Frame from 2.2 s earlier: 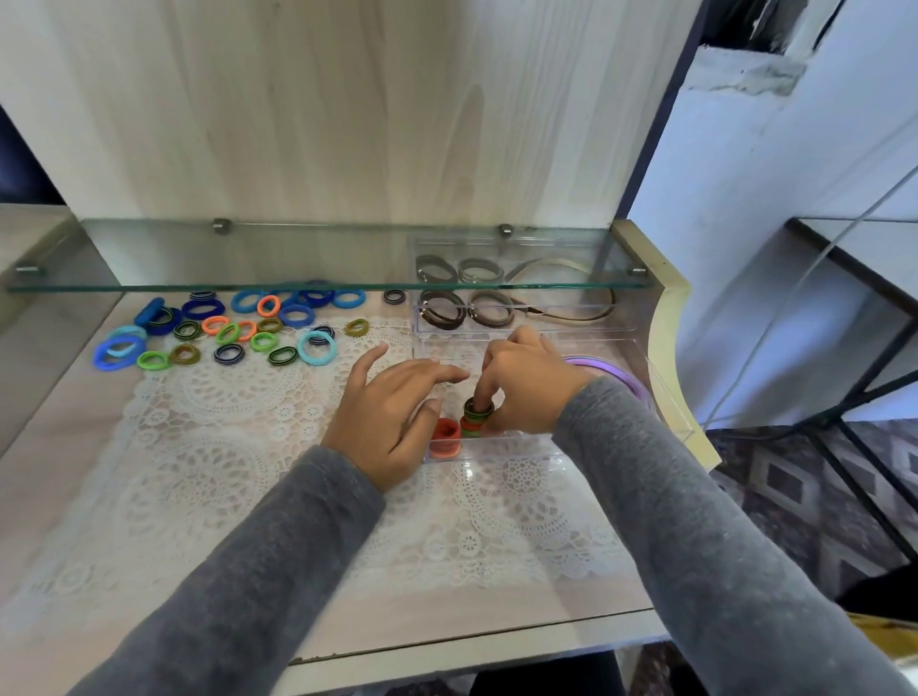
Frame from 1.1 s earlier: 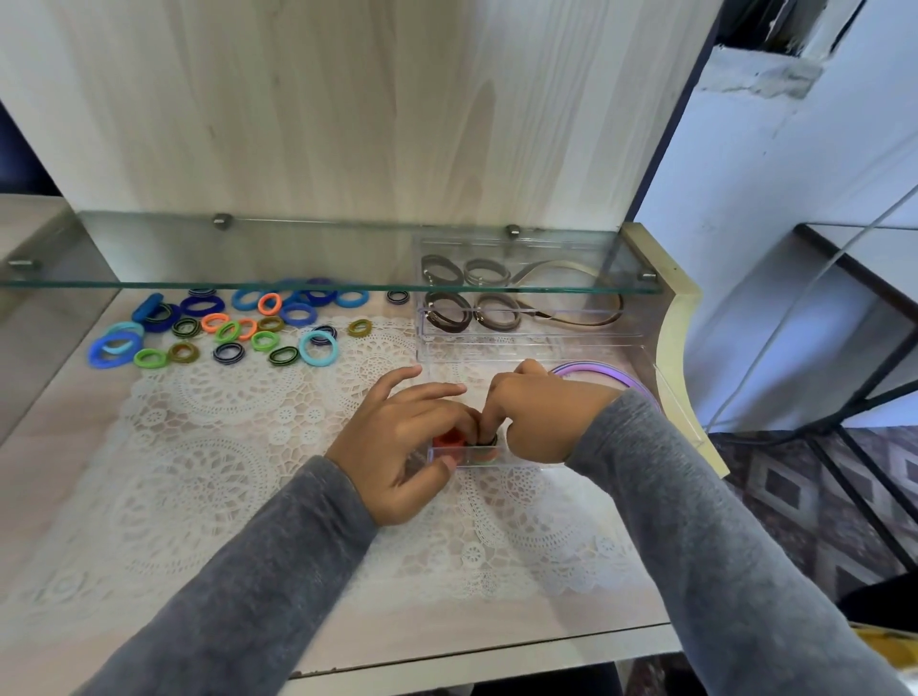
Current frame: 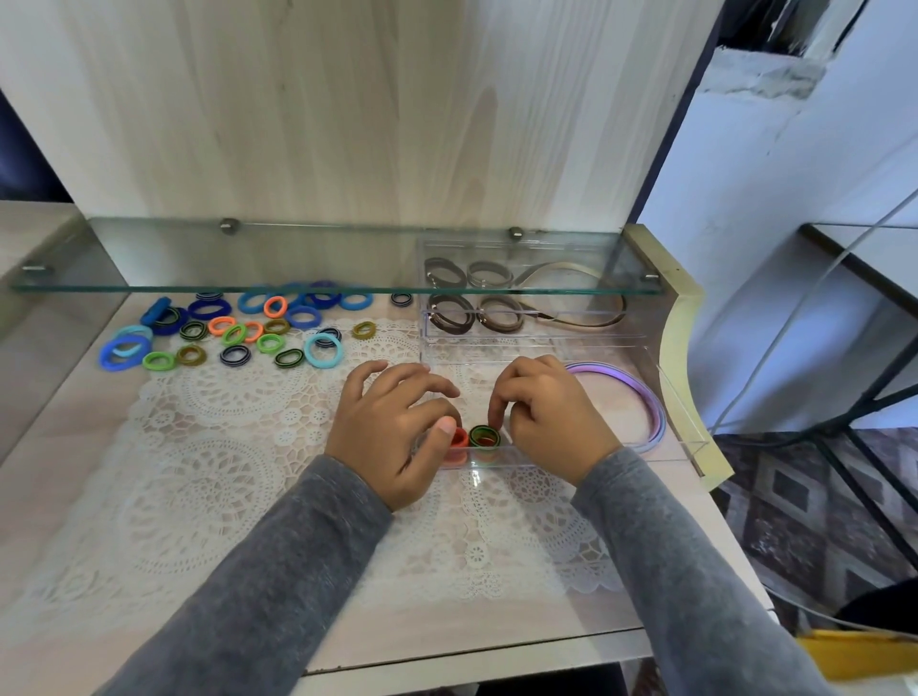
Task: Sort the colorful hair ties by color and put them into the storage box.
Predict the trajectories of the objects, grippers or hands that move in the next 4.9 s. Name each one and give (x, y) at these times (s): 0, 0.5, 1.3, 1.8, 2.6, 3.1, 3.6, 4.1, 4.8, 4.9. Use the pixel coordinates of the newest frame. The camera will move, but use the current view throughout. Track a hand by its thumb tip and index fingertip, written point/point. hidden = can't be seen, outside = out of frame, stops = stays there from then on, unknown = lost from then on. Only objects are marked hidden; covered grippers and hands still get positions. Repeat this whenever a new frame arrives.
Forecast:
light green hair tie: (159, 360) (159, 360) (159, 360) (159, 360) (159, 360) (159, 366) (211, 384) (250, 394) stops
olive hair tie: (364, 330) (364, 330) (364, 330) (364, 330) (364, 330) (361, 340) (357, 349) (342, 340) (259, 389) (258, 390)
left hand: (443, 409)/(452, 426) (443, 405)/(455, 426) (442, 403)/(454, 424) (374, 379)/(391, 379) (235, 392)/(213, 352) (151, 384)/(146, 362) (211, 389)/(216, 390) (232, 376)/(238, 371) (176, 365)/(183, 358) (175, 364)/(182, 358)
right hand: (524, 409)/(492, 427) (515, 412)/(481, 428) (510, 412)/(479, 425) (506, 398)/(468, 400) (323, 388)/(333, 335) (371, 363)/(364, 330) (365, 353)/(365, 342) (347, 348)/(345, 342) (263, 396)/(260, 361) (263, 397)/(260, 362)

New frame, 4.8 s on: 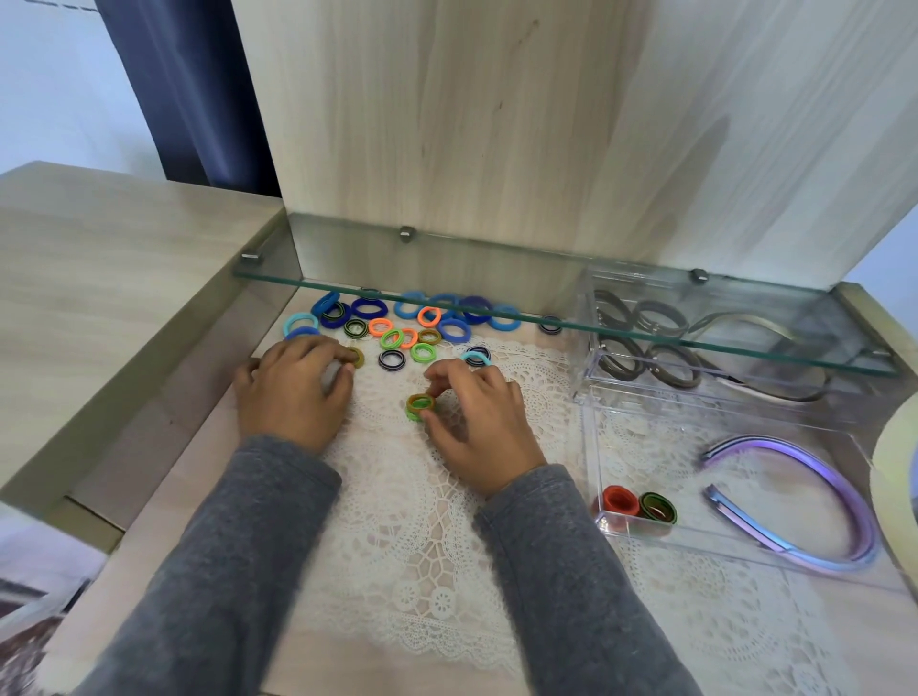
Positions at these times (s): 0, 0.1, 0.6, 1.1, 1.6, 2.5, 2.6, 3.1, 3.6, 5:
light green hair tie: (419, 412) (419, 412) (419, 412) (419, 412) (419, 412) (419, 412) (419, 412) (421, 415) (428, 420) (490, 464)
olive hair tie: (420, 403) (420, 403) (422, 406) (422, 406) (422, 406) (422, 406) (422, 406) (421, 410) (428, 414) (489, 455)
olive hair tie: (354, 357) (352, 357) (357, 368) (409, 384) (429, 401) (424, 402) (424, 402) (421, 405) (428, 410) (491, 450)
dark green hair tie: (441, 372) (440, 372) (440, 372) (445, 384) (450, 382) (425, 396) (424, 396) (423, 398) (430, 404) (495, 445)
left hand: (343, 361)/(347, 355) (342, 361)/(347, 355) (344, 376)/(348, 366) (400, 391)/(402, 385) (421, 413)/(423, 409) (380, 392)/(391, 378) (382, 391)/(392, 377) (381, 394)/(391, 377) (381, 396)/(393, 376) (443, 473)/(488, 429)
right hand: (422, 410)/(423, 374) (421, 411)/(423, 375) (468, 401)/(448, 360) (457, 391)/(451, 378) (456, 391)/(457, 385) (428, 408)/(431, 381) (426, 411)/(430, 382) (424, 426)/(427, 404) (432, 430)/(435, 415) (500, 455)/(488, 445)

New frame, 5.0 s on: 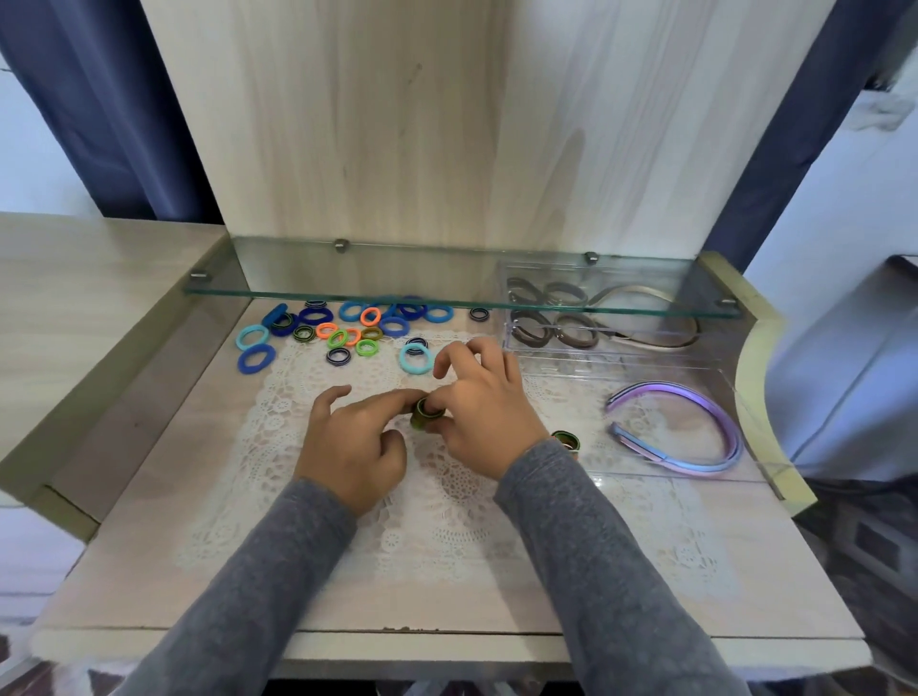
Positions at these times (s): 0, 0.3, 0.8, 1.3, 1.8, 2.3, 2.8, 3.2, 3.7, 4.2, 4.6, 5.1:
light green hair tie: (423, 422) (477, 401) (561, 407) (584, 434) (589, 447) (590, 459) (592, 462) (592, 461) (592, 461) (592, 461) hidden hidden
olive hair tie: (425, 418) (478, 397) (563, 401) (588, 429) (592, 441) hidden hidden hidden hidden hidden hidden hidden
olive hair tie: (426, 413) (481, 393) (565, 397) (591, 423) (591, 436) hidden hidden hidden hidden hidden hidden hidden
dark green hair tie: (429, 409) (484, 387) (569, 392) (594, 418) (593, 430) (595, 444) stops
left hand: (385, 436)/(422, 397) (441, 411)/(477, 375) (533, 407)/(566, 378) (553, 400)/(581, 385) (560, 414)/(581, 405) (569, 451)/(587, 432) (570, 462)/(595, 442) (572, 446)/(575, 416) (578, 445)/(559, 442) (526, 383)/(535, 377) (415, 374)/(403, 351) (339, 374)/(337, 363)
right hand: (434, 417)/(423, 410) (478, 394)/(475, 388) (563, 405)/(559, 396) (587, 423)/(577, 410) (618, 421)/(571, 417) (617, 435)/(582, 438) (625, 430)/(580, 440) (625, 425)/(588, 423) (612, 439)/(588, 440) (626, 410)/(582, 396) (482, 365)/(466, 328) (417, 376)/(415, 352)

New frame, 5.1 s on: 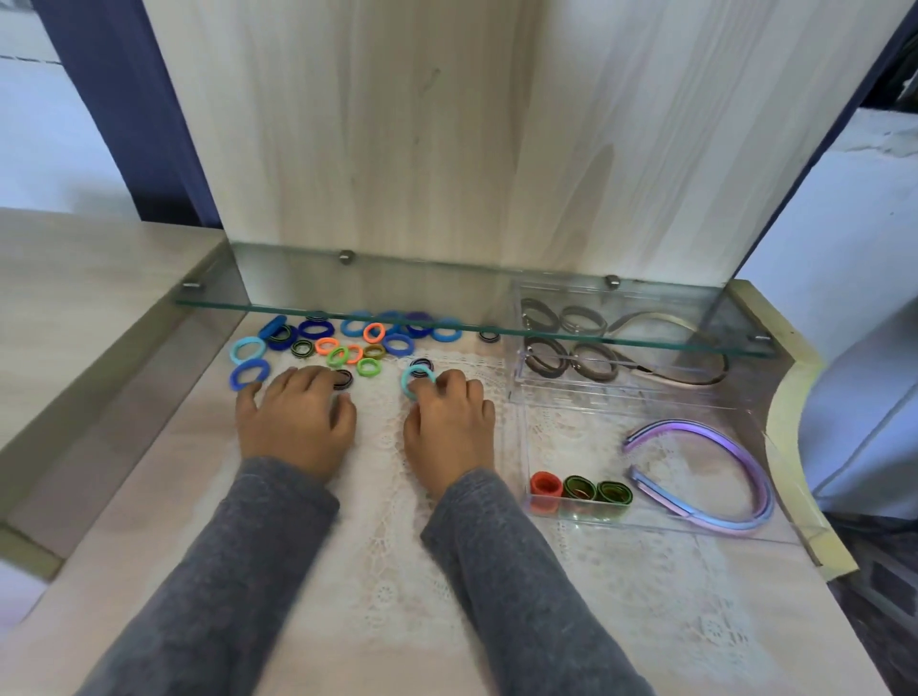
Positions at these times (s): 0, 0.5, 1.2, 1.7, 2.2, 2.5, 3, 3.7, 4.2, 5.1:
black hair tie: (341, 379) (384, 400) stops
black hair tie: (422, 366) (422, 366) (414, 376) (408, 380) (385, 390) (377, 397) stops
light green hair tie: (337, 357) (337, 357) (332, 374) (338, 386) (350, 378) (364, 381) (385, 392) (377, 395) stops
light green hair tie: (369, 367) (369, 367) (369, 367) (369, 367) (369, 367) (369, 367) (369, 367) (369, 367) (371, 370) (379, 387)
large turquoise hair tie: (417, 380) (454, 365) (445, 365) stops
left hand: (337, 396)/(336, 383) (378, 401)/(376, 400) (341, 376)/(331, 376) (337, 391)/(337, 388) (345, 386)/(347, 381) (358, 393)/(360, 385) (376, 407)/(381, 395) (313, 376)/(312, 352) (324, 377)/(307, 340) (326, 379)/(312, 344)
right hand: (420, 403)/(420, 376) (450, 388)/(455, 371) (414, 387)/(424, 381) (418, 390)/(416, 385) (392, 400)/(396, 389) (385, 404)/(392, 381) (422, 408)/(410, 376) (422, 397)/(398, 362) (408, 384)/(373, 363) (389, 394)/(387, 392)

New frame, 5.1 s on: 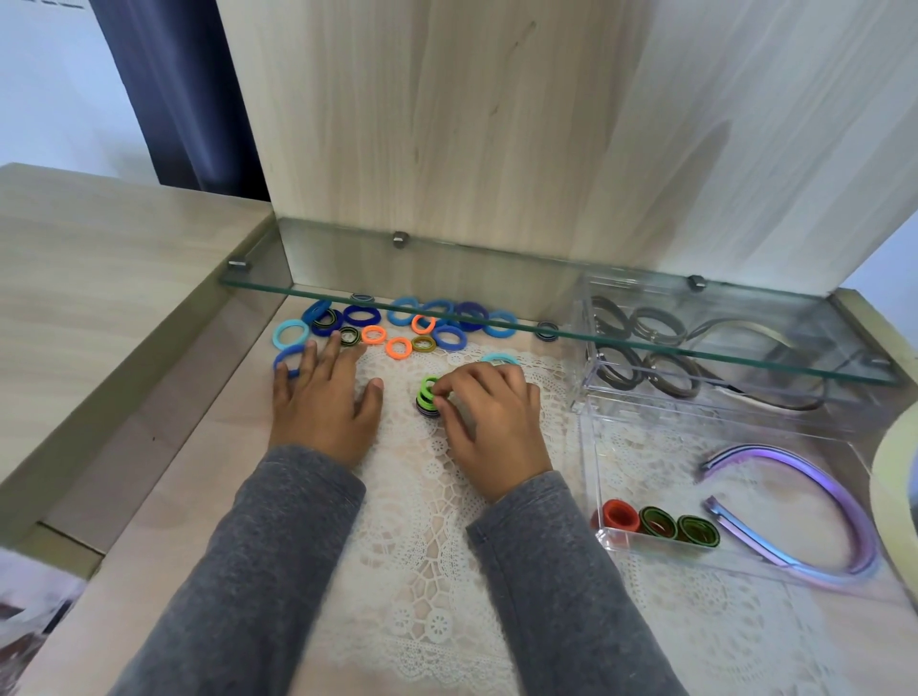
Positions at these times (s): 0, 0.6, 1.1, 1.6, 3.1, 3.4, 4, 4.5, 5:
black hair tie: (427, 408) (427, 407) (427, 411) (444, 447) (628, 482) (610, 486) (616, 491) hidden hidden
black hair tie: (427, 403) (427, 403) (428, 407) (448, 445) (638, 480) (620, 483) (623, 489) hidden hidden
light green hair tie: (427, 397) (427, 399) (427, 402) (449, 437) (634, 467) (616, 472) (616, 481) hidden hidden
light green hair tie: (432, 387) (429, 393) (429, 396) (451, 433) (634, 458) (614, 464) (612, 474) (610, 489) (617, 486)
left hand: (373, 372)/(358, 333) (367, 372)/(356, 335) (363, 373)/(367, 338) (399, 415)/(429, 390) (587, 462)/(635, 431) (571, 458)/(601, 421) (568, 465)/(602, 430) (578, 503)/(610, 480) (577, 519)/(611, 489)
right hand: (443, 397)/(440, 393) (428, 412)/(432, 400) (423, 408)/(429, 397) (448, 436)/(440, 423) (625, 476)/(616, 454) (614, 474)/(598, 456) (648, 473)/(595, 466) (642, 482)/(593, 479) (684, 451)/(624, 456)

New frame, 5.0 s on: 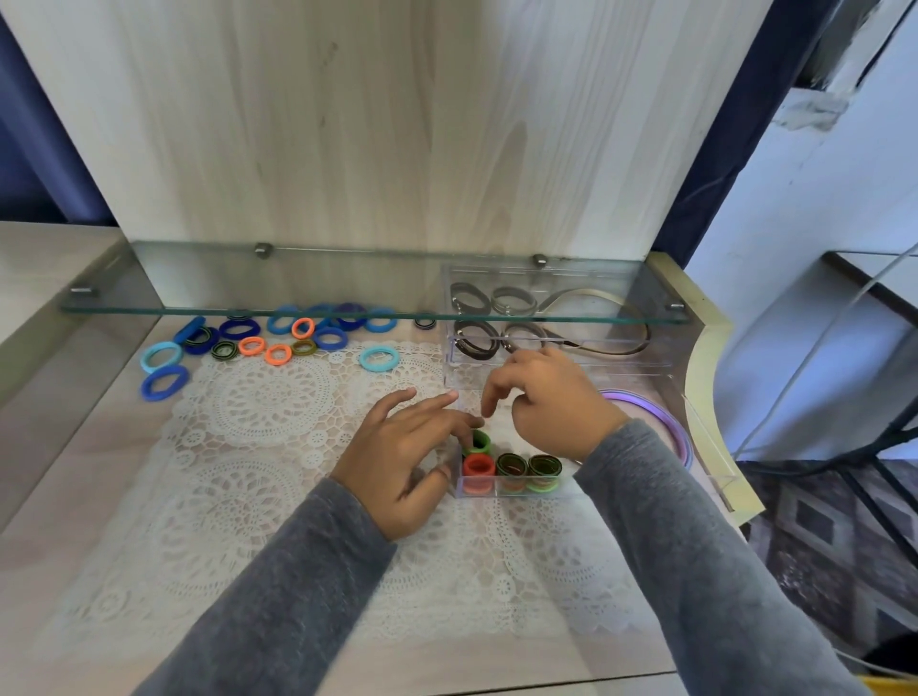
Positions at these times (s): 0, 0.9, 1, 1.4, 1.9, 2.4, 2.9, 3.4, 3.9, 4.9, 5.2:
dark green hair tie: (225, 350) (225, 350) (225, 350) (225, 350) (225, 350) (225, 350) (227, 357) (282, 391) stops
olive hair tie: (304, 347) (304, 347) (304, 347) (304, 347) (304, 347) (304, 347) (305, 349) (325, 367) (282, 387) stops
orange hair tie: (252, 346) (252, 346) (252, 346) (252, 346) (252, 346) (252, 346) (252, 346) (252, 346) (252, 346) (243, 369) (263, 373)
orange hair tie: (278, 354) (278, 354) (278, 354) (278, 354) (278, 354) (278, 354) (278, 354) (278, 354) (278, 354) (305, 367) (308, 371)
left hand: (436, 473)/(470, 444) (425, 447)/(454, 422) (423, 440)/(447, 417) (334, 409)/(333, 376) (295, 407)/(268, 364) (233, 375)/(209, 354) (230, 366)/(221, 354) (280, 395)/(278, 393) (229, 356)/(240, 336) (239, 370)/(235, 372) (263, 379)/(258, 377)
right hand: (525, 400)/(478, 413) (488, 421)/(474, 417) (491, 420)/(479, 418) (440, 385)/(428, 358) (339, 405)/(354, 369) (320, 393)/(323, 358) (310, 370)/(313, 342) (328, 365)/(329, 362) (292, 387)/(290, 388) (305, 370)/(314, 365) (309, 375)/(314, 373)

